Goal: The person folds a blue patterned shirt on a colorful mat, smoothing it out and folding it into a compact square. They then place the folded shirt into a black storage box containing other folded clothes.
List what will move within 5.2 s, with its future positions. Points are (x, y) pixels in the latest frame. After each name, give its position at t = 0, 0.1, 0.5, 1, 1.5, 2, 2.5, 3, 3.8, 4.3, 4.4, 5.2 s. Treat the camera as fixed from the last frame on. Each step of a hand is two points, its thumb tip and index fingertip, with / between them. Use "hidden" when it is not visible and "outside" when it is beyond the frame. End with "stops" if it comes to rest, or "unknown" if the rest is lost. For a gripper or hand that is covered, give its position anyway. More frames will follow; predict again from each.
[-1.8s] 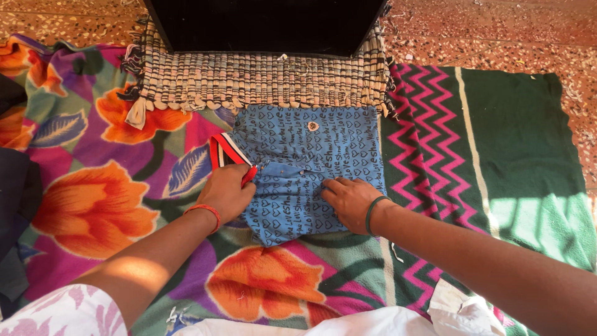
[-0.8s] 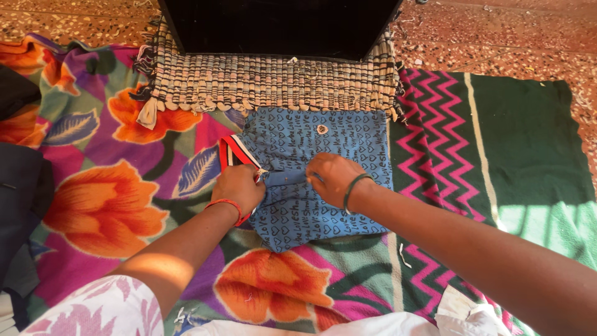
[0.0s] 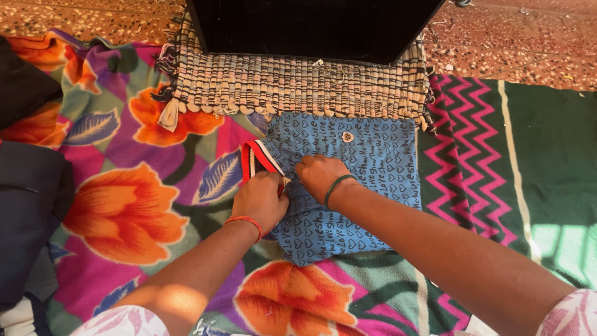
left hand: (283, 196)/(279, 188) (282, 195)/(278, 189) (287, 193)/(280, 188) (281, 180)/(274, 179) (281, 182)/(274, 179) (282, 183)/(275, 181) (278, 180)/(272, 176) (251, 161)/(251, 158) (319, 191)/(322, 175) (320, 187)/(322, 176) (320, 187)/(323, 176) (321, 187)/(326, 180)
right hand: (301, 182)/(304, 174) (299, 183)/(304, 174) (300, 174)/(301, 169) (305, 165)/(308, 165) (315, 147)/(312, 151) (313, 151)/(312, 153) (306, 186)/(302, 183) (343, 162)/(336, 161) (336, 186)/(332, 180) (334, 182)/(331, 178) (334, 182)/(332, 179) (334, 187)/(333, 181)

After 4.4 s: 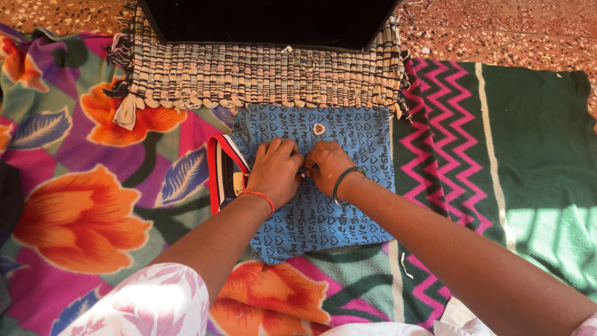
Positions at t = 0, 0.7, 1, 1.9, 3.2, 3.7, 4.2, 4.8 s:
left hand: (296, 177)/(299, 165) (298, 177)/(303, 170) (297, 176)/(304, 166) (295, 165)/(298, 164) (297, 168)/(299, 165) (295, 161)/(298, 163) stops
right hand: (312, 172)/(310, 168) (312, 177)/(311, 170) (313, 173)/(314, 168) (309, 180)/(307, 178) (300, 176)/(303, 176) (303, 170)/(308, 172) stops

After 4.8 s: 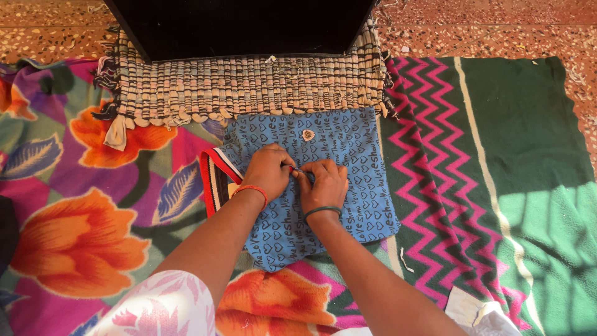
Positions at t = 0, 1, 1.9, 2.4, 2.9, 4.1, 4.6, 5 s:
blue patterned shirt with red striped collar: (306, 186) (306, 185) (307, 186) (307, 185) (307, 181) (309, 177) (306, 172) (305, 174)
left hand: (287, 167)/(291, 167) (284, 169)/(289, 170) (284, 171)/(290, 172) (283, 173)/(290, 173) (278, 193)/(289, 176) (291, 251)/(287, 219) (285, 261)/(272, 212) (283, 231)/(273, 200)
right hand: (296, 174)/(303, 171) (300, 178)/(302, 171) (301, 176)/(302, 172) (300, 179)/(301, 170) (312, 192)/(302, 178) (309, 250)/(320, 218) (355, 224)/(362, 203) (366, 218)/(368, 203)

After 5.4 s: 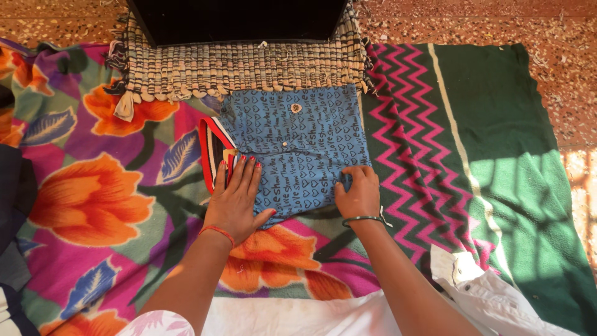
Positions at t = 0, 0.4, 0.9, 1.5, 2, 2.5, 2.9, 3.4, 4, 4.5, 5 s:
left hand: (273, 210)/(258, 165) (275, 221)/(251, 163) (268, 221)/(243, 160) (289, 183)/(269, 142) (283, 184)/(262, 145) (252, 153)/(237, 118) (271, 126)/(269, 89) (209, 111)/(201, 86) (226, 140)/(210, 108) (252, 125)/(237, 94) (261, 133)/(242, 97)
right hand: (340, 183)/(345, 169) (317, 197)/(331, 169) (325, 198)/(341, 166) (304, 166)/(317, 133) (328, 173)/(346, 142) (475, 101)/(474, 63) (384, 150)/(377, 111) (363, 142)/(358, 116) (311, 131)/(309, 98) (313, 132)/(312, 98) (325, 135)/(332, 98)

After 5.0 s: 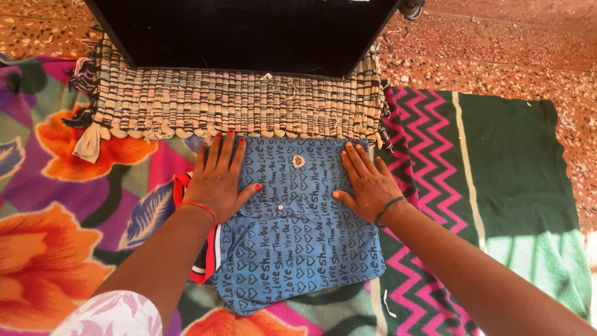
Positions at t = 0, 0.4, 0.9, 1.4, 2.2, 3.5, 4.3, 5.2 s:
left hand: (258, 185)/(241, 141) (245, 184)/(228, 139) (219, 196)/(205, 150) (214, 204)/(191, 158) (220, 185)/(195, 182) (216, 242)/(214, 233) (240, 205)/(180, 167) (238, 194)/(212, 186)
right hand: (333, 192)/(346, 150) (345, 198)/(350, 161) (370, 211)/(363, 178) (378, 215)/(380, 193) (377, 213)/(380, 192) (370, 212)/(379, 186) (366, 200)/(384, 178) (359, 195)/(377, 189)

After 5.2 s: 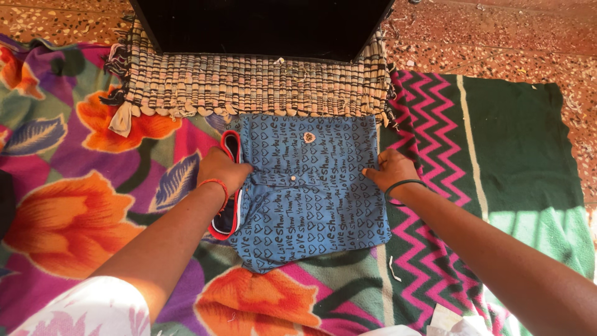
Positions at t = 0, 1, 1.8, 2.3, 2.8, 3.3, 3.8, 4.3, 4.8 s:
blue patterned shirt with red striped collar: (306, 189) (304, 190) (309, 202) (278, 164) (242, 142) (220, 115) (177, 60) (218, 16) outside
left hand: (250, 168)/(226, 161) (245, 175)/(239, 161) (260, 173)/(258, 152) (191, 122)/(188, 89) (120, 78)/(107, 35) (41, 38)/outside outside outside outside
right hand: (364, 173)/(381, 167) (357, 182)/(368, 157) (348, 177)/(352, 147) (355, 137)/(370, 94) (347, 124)/(363, 83) (359, 94)/(381, 46) (390, 38)/(399, 6) outside outside

